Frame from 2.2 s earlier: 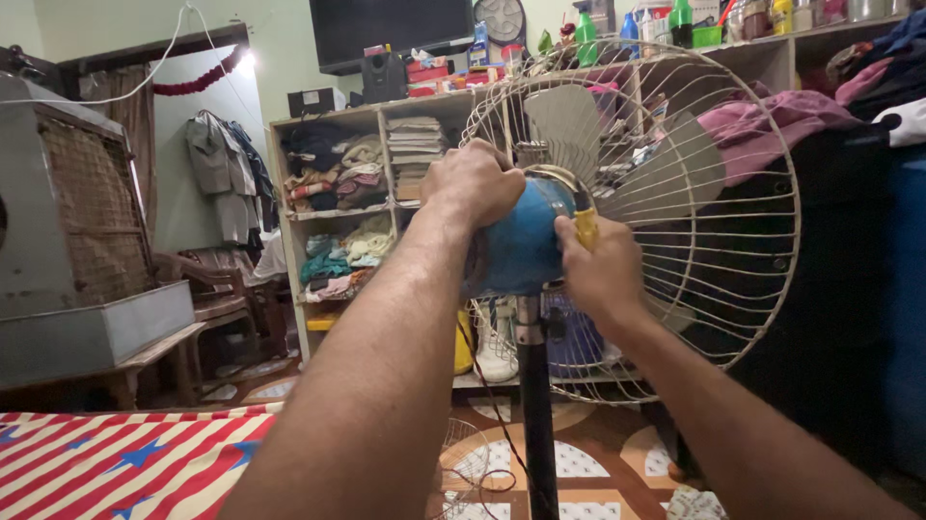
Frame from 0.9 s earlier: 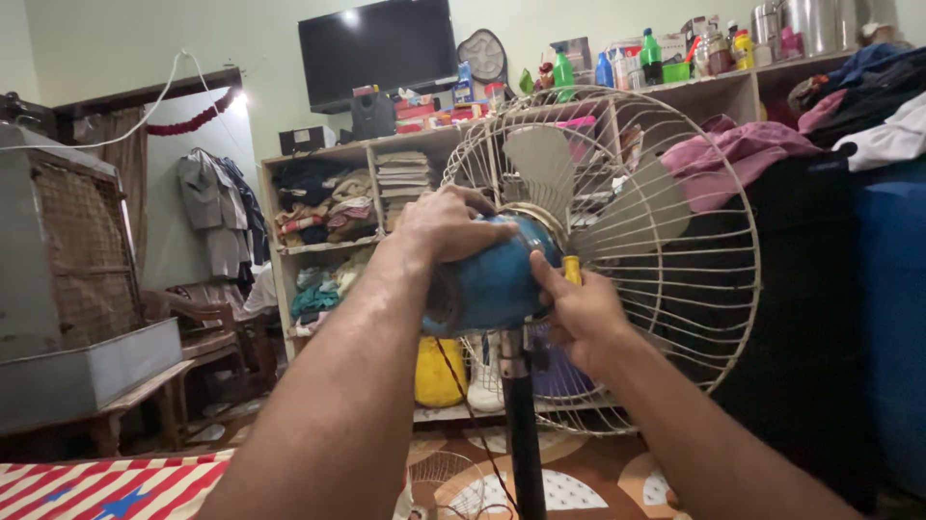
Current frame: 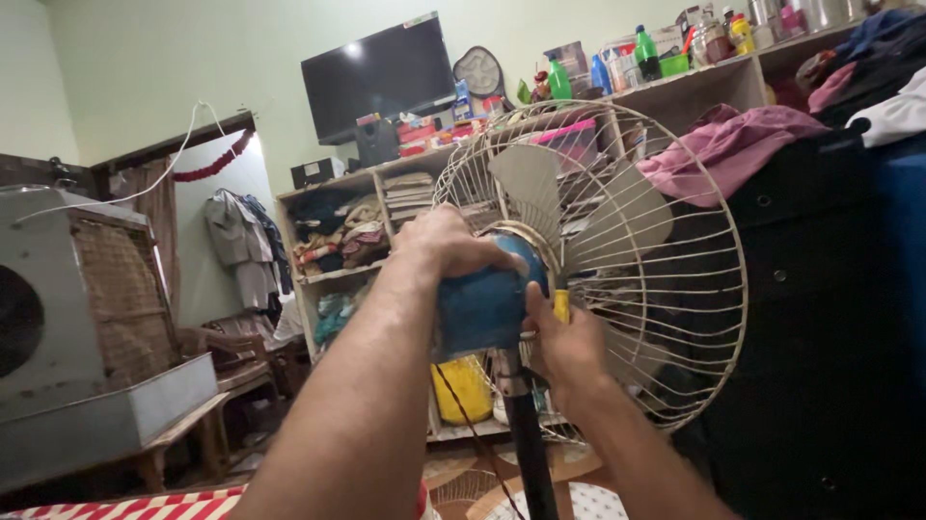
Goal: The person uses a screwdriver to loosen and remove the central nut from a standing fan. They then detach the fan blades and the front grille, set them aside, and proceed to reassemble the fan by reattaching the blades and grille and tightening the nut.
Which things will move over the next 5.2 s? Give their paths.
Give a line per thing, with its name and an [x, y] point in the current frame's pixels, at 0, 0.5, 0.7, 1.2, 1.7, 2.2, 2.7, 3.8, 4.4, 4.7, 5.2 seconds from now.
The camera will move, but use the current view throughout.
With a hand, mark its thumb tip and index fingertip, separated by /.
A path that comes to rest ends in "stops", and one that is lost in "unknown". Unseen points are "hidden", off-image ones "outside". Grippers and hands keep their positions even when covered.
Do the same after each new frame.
yellow-handled screwdriver: [561, 300] [559, 315] [561, 307] [553, 311] [513, 290] [506, 288] [522, 290] [512, 289] [516, 279] [530, 278] [516, 286]
standing fan with blue motor housing: [503, 293] [507, 292] [502, 295] [495, 297] [484, 289] [481, 296] [490, 299] [486, 300] [496, 301] stops
left hand: [517, 268]/[457, 242] [515, 270]/[454, 245] [512, 276]/[456, 252] [501, 269]/[434, 219] [454, 351]/[448, 238] [449, 349]/[453, 239] [462, 363]/[461, 237] [458, 360]/[460, 253] [463, 352]/[463, 234] [470, 351]/[463, 226] [473, 340]/[458, 232]
right hand: [530, 287]/[532, 321] [568, 308]/[544, 316] [564, 308]/[553, 312] [526, 311]/[538, 308] [500, 292]/[513, 283] [500, 290]/[505, 288] [499, 290]/[519, 294] [496, 288]/[517, 300] [503, 284]/[520, 285] [502, 275]/[514, 300] [505, 292]/[519, 291]

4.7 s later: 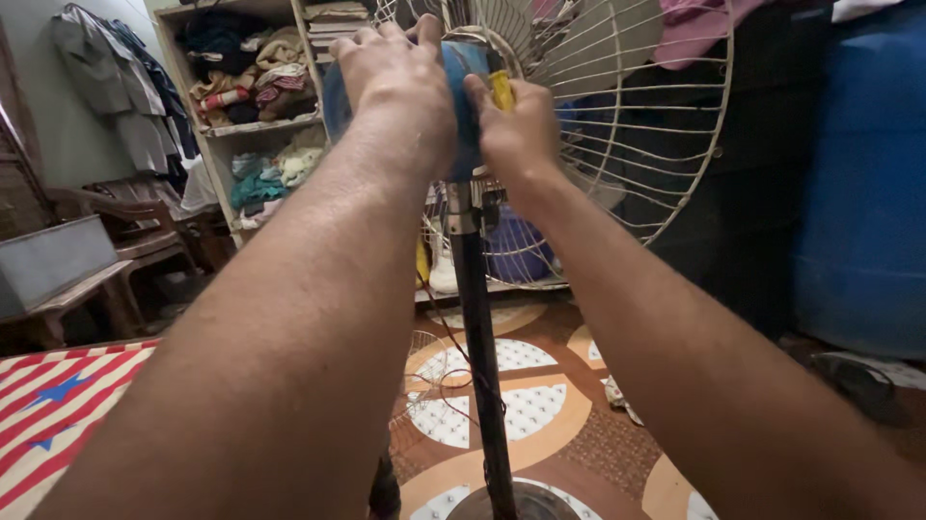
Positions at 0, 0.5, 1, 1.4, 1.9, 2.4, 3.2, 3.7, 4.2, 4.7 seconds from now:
yellow-handled screwdriver: [501, 88] [487, 87] [501, 92] [495, 97] [514, 70] [526, 84] [526, 71] [563, 84] [552, 87] [551, 80]
standing fan with blue motor housing: [463, 110] [462, 102] [447, 104] [440, 100] [438, 90] [442, 96] [441, 94] stops
left hand: [425, 175]/[420, 8] [430, 159]/[414, 15] [426, 159]/[402, 37] [436, 146]/[382, 32] [444, 168]/[325, 64] [432, 151]/[323, 99] [451, 186]/[343, 110] stops
right hand: [467, 82]/[478, 119] [474, 93]/[489, 96] [461, 83]/[467, 114] [474, 97]/[486, 81] [474, 67]/[481, 100] [492, 78]/[500, 98] [500, 60]/[504, 96] [546, 95]/[549, 69] [538, 97]/[543, 76] [535, 90]/[541, 66]

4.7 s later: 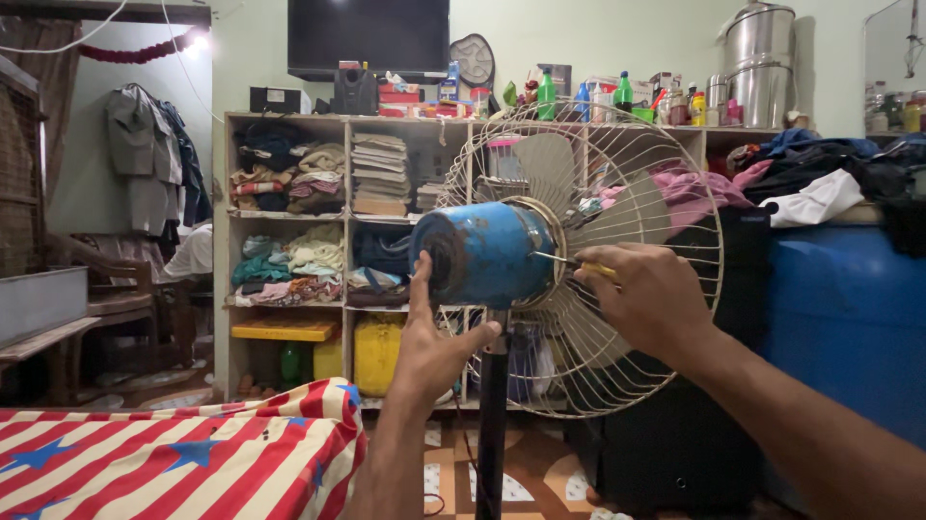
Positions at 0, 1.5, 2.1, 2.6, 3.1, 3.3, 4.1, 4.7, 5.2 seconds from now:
yellow-handled screwdriver: [590, 267] [586, 262] [582, 257] [583, 257] [586, 258] [579, 250] [573, 265] [590, 253] [577, 256]
right hand: [578, 273]/[582, 255] [583, 279]/[579, 244] [566, 275]/[576, 245] [562, 273]/[572, 237] [578, 267]/[581, 257] [583, 255]/[586, 250] [575, 262]/[588, 273] [602, 263]/[588, 247] [582, 263]/[577, 251]

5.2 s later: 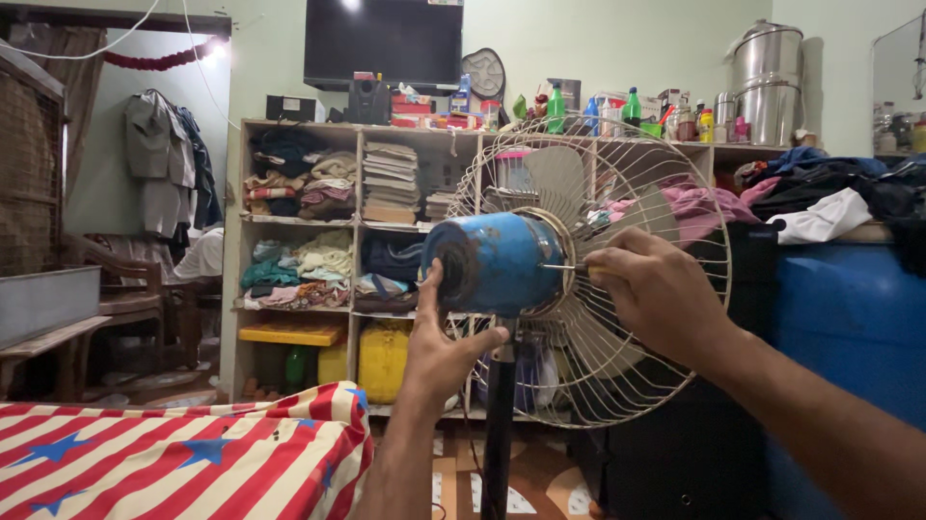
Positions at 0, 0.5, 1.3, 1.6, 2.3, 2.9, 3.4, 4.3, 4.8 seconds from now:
yellow-handled screwdriver: [590, 267] [589, 273] [619, 357] [583, 372] [530, 418] [582, 396] [599, 389] [603, 401] [584, 397]
left hand: [504, 338]/[434, 262] [502, 338]/[434, 263] [503, 307]/[453, 284] [573, 356]/[581, 344] [495, 359]/[516, 363] [544, 362]/[560, 359] [560, 404]/[557, 390] [581, 407]/[577, 403] [562, 406]/[555, 398]
right hand: [595, 274]/[590, 262] [599, 274]/[594, 266] [632, 331]/[607, 357] [594, 356]/[579, 384] [557, 427]/[531, 453] [600, 398]/[583, 402] [605, 391]/[585, 383] [600, 410]/[587, 397] [589, 399]/[574, 395]

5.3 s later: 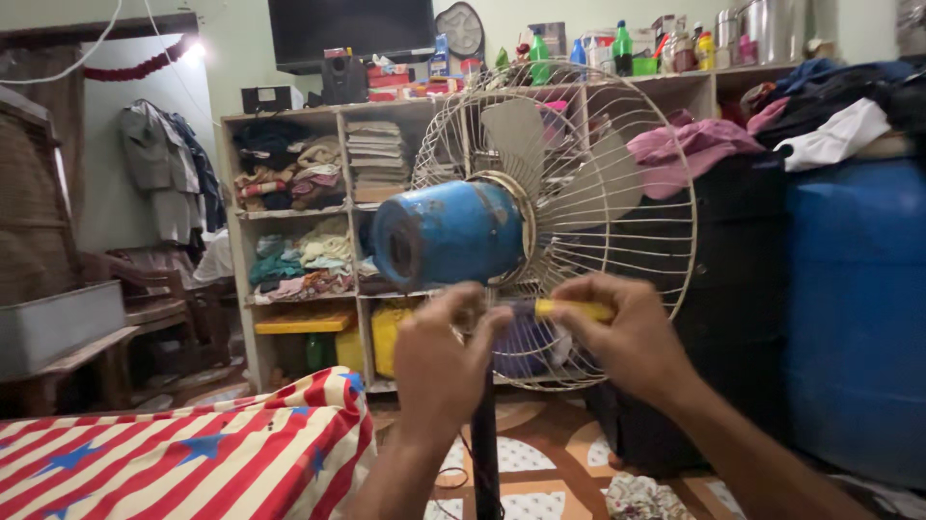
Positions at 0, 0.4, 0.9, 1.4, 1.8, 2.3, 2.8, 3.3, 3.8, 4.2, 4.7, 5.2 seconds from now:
yellow-handled screwdriver: [554, 308] [560, 244] [545, 253] [543, 249] [543, 245] [538, 220] [543, 230] [544, 237] [540, 234] [541, 236] [545, 245] [539, 246]
left hand: [507, 312]/[480, 295] [473, 288]/[460, 151] [441, 291]/[447, 177] [436, 292]/[450, 179] [437, 291]/[452, 181] [437, 294]/[451, 178] stops
right hand: [555, 319]/[554, 304] [560, 246]/[563, 226] [546, 257]/[547, 244] [546, 252]/[546, 239] [544, 251]/[542, 234] [539, 221]/[539, 206] [539, 234]/[558, 238] [523, 239]/[549, 245] [532, 240]/[545, 232] [532, 244]/[553, 230] [547, 243]/[567, 245] [545, 242]/[568, 264]

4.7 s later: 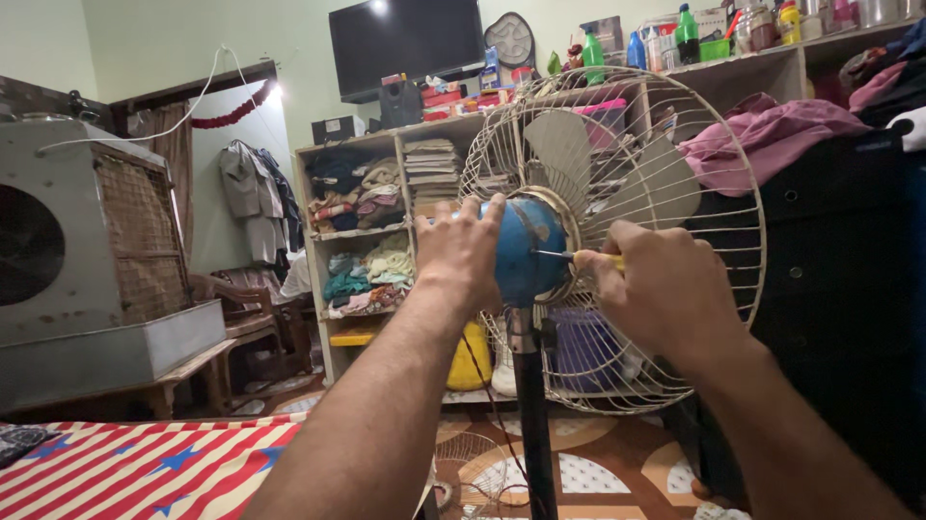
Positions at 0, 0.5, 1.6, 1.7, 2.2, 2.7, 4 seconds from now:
yellow-handled screwdriver: [590, 260] [585, 261] [574, 279] [574, 294] [614, 266] [596, 270] [590, 270]
right hand: [592, 258]/[615, 260] [591, 257]/[618, 278] [582, 261]/[603, 289] [539, 283]/[593, 260] [604, 262]/[621, 265] [592, 279]/[599, 260] [602, 275]/[592, 261]

